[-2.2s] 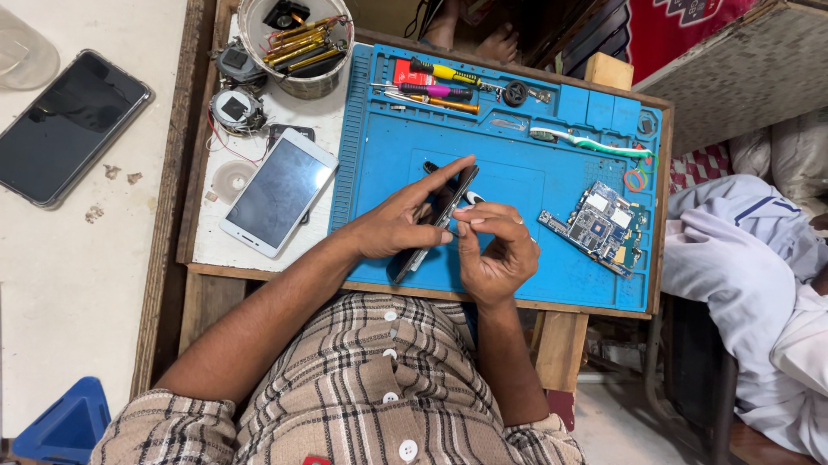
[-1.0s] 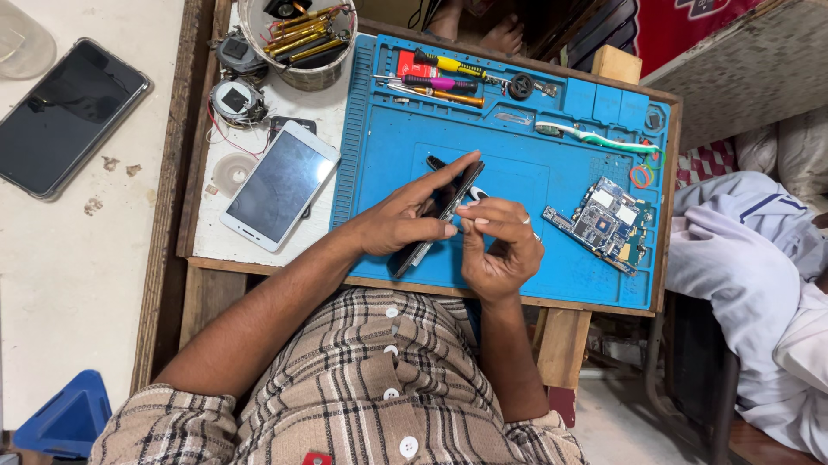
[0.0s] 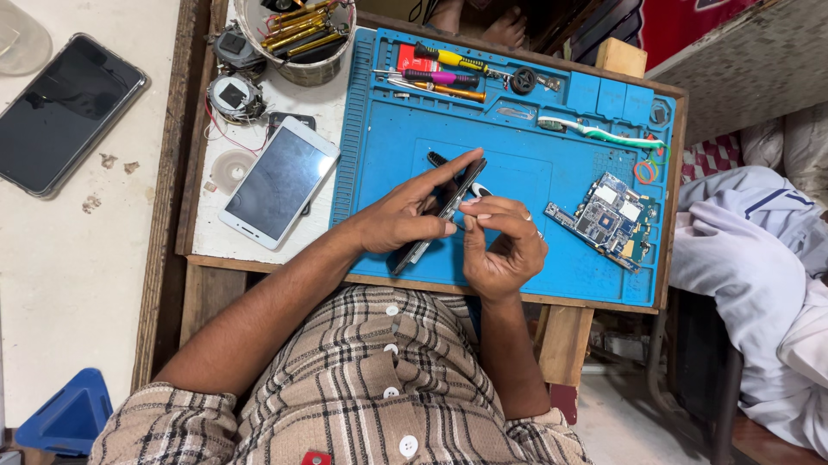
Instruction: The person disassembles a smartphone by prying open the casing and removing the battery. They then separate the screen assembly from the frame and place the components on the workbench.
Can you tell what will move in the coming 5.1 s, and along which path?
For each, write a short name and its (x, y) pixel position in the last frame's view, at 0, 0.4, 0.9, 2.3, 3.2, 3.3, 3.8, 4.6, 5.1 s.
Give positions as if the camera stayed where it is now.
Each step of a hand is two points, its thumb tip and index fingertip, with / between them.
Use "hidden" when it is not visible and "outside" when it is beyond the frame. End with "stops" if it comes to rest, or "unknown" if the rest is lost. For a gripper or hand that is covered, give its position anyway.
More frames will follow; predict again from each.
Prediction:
smartphone frame with screen assembly: (440, 216) (439, 216) (430, 213) (438, 225) (439, 225) (438, 226) (437, 224) (434, 223) (423, 209)
left hand: (443, 237)/(475, 150) (440, 238)/(475, 151) (437, 212)/(474, 159) (434, 236)/(455, 146) (446, 239)/(462, 147) (444, 239)/(463, 148) (439, 234)/(468, 156) (447, 226)/(469, 157) (434, 221)/(455, 142)
right hand: (465, 213)/(483, 217) (467, 213)/(486, 214) (484, 204)/(498, 205) (453, 221)/(454, 213) (453, 221)/(454, 214) (453, 220)/(455, 212) (446, 223)/(450, 214) (450, 212)/(453, 202) (521, 157)/(534, 140)

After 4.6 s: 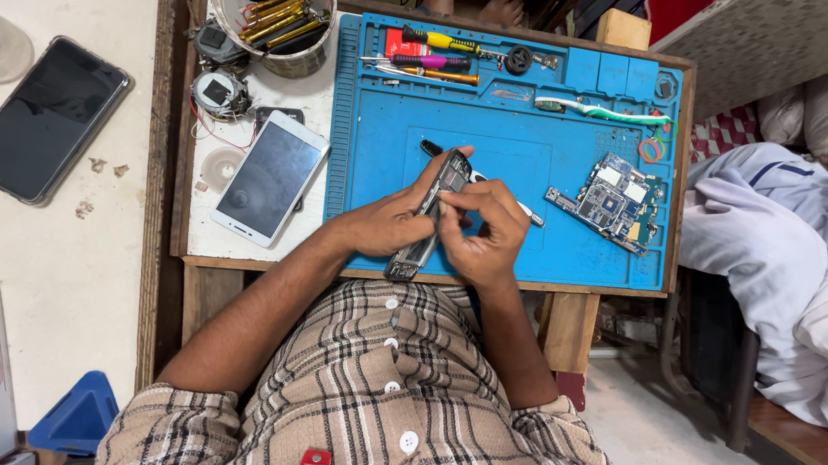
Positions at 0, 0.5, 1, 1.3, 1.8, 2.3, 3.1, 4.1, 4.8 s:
smartphone frame with screen assembly: (428, 214) (416, 200) (396, 174) (388, 172) (385, 171) (396, 179) (398, 174) (393, 183) (381, 184)
green and white toothbrush: (602, 112) (602, 112) (602, 112) (564, 108) (574, 113) (494, 175) (444, 196) (463, 197) (540, 159)
left hand: (442, 217)/(462, 144) (427, 213)/(448, 129) (406, 162)/(417, 107) (401, 165)/(413, 104) (381, 136)/(427, 135) (407, 188)/(417, 108) (412, 186)/(420, 90) (401, 192)/(432, 111) (350, 140)/(426, 102)
right hand: (444, 202)/(447, 193) (516, 142)/(529, 124) (515, 99)/(513, 86) (562, 127)/(561, 103) (570, 115)/(569, 97) (495, 159)/(491, 131) (443, 192)/(430, 167) (444, 194)/(434, 178) (533, 144)/(532, 122)

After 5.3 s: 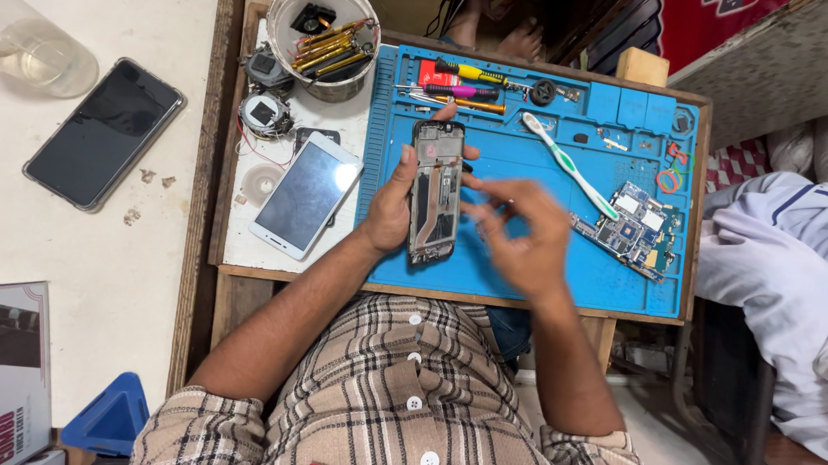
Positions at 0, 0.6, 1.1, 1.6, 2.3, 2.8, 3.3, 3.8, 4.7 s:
smartphone frame with screen assembly: (436, 192) (434, 190) (442, 195) (445, 198) (440, 194) (450, 203) (453, 205) (451, 210) (455, 211)
left hand: (399, 147)/(447, 107) (396, 151)/(441, 110) (410, 151)/(461, 119) (415, 152)/(465, 123) (410, 152)/(458, 121) (427, 162)/(473, 133) (427, 163)/(463, 121) (443, 170)/(467, 127) (461, 178)/(455, 132)
right hand: (470, 209)/(481, 183) (419, 246)/(427, 245) (425, 249)/(431, 246) (430, 248)/(441, 249) (416, 254)/(431, 232) (427, 242)/(437, 243) (431, 243)/(441, 245) (442, 241)/(454, 247) (469, 236)/(475, 243)

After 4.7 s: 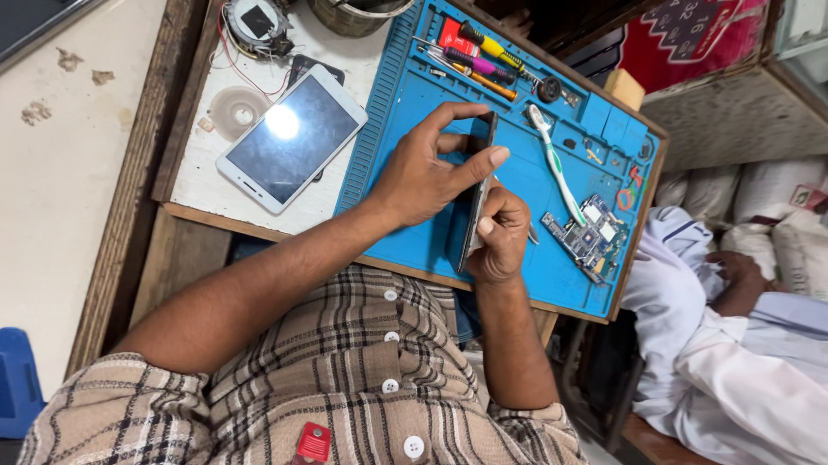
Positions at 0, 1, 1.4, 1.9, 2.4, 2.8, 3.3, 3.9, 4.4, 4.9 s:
smartphone frame with screen assembly: (475, 192) (474, 173) (477, 167) (473, 169) (475, 166) (472, 164) (473, 168) (470, 178) stops
left hand: (501, 160)/(486, 110) (494, 148)/(467, 83) (495, 166)/(469, 77) (485, 187)/(483, 75) (452, 214)/(478, 69) (455, 213)/(481, 69) (457, 214)/(480, 75) (469, 219)/(484, 86) stops
right hand: (486, 220)/(483, 227) (476, 212)/(477, 188) (484, 199)/(489, 197) (479, 199)/(482, 201) (477, 195)/(481, 197) (474, 195)/(478, 197) (479, 197)/(482, 198) (476, 206)/(480, 202) (472, 210)/(476, 206) (469, 204)/(472, 199)

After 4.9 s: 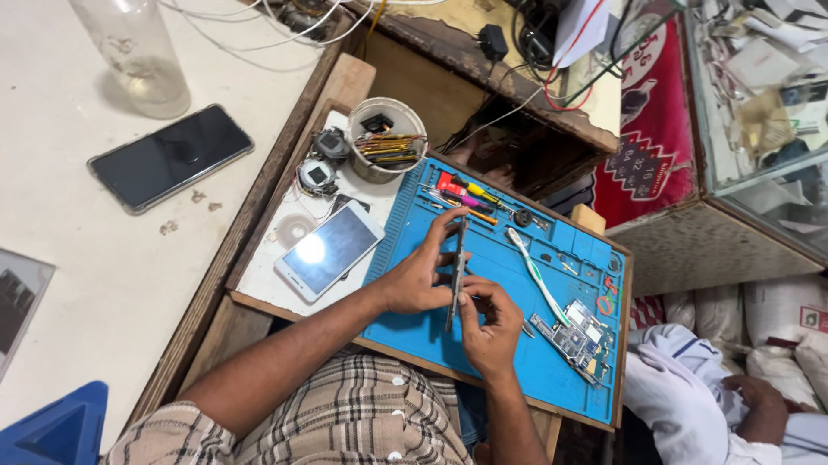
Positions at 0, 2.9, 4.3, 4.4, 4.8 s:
smartphone frame with screen assembly: (457, 274) (484, 261) (448, 233) stops
left hand: (460, 298)/(464, 210) (482, 294)/(487, 216) (455, 256)/(421, 185) stops

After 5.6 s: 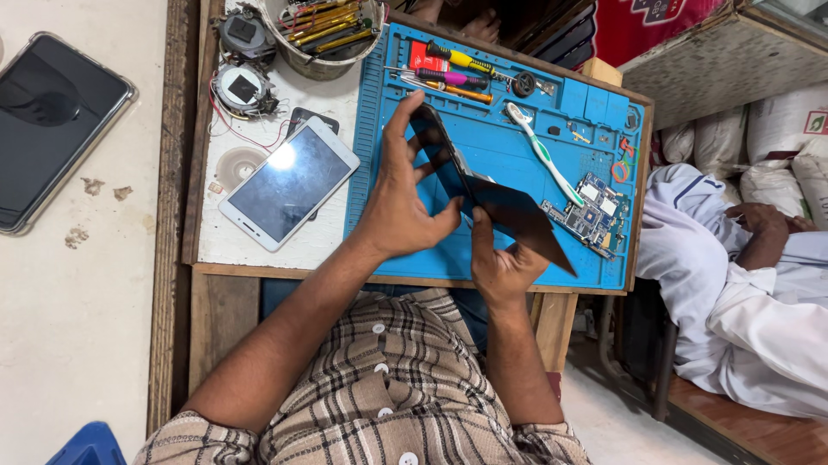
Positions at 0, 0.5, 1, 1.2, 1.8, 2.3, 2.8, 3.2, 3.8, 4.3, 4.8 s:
smartphone frame with screen assembly: (442, 159) (451, 170) (450, 169) (449, 164) (450, 162) (450, 163) (455, 165) (455, 166) (453, 180) (442, 195) (452, 200)
black screen protector sheet with gold lettering: (517, 220) (518, 219) (517, 210) (512, 203) (501, 214) (512, 206) (506, 214) (512, 221) (383, 168) (353, 78) (377, 81)
left hand: (459, 202)/(415, 98) (474, 214)/(434, 112) (474, 207)/(438, 120) (474, 210)/(441, 122) (474, 211)/(442, 122) (477, 211)/(444, 122) (474, 213)/(450, 128) (472, 208)/(448, 125) (465, 223)/(435, 103) (408, 210)/(457, 98) (414, 213)/(474, 108)
right hand: (478, 207)/(487, 200) (470, 198)/(481, 192) (466, 184)/(479, 180) (465, 179)/(481, 173) (463, 174)/(474, 182) (463, 172)/(475, 166) (472, 165)/(483, 171) (475, 163)/(483, 165) (435, 238)/(474, 203) (532, 223)/(539, 210) (521, 215)/(532, 202)

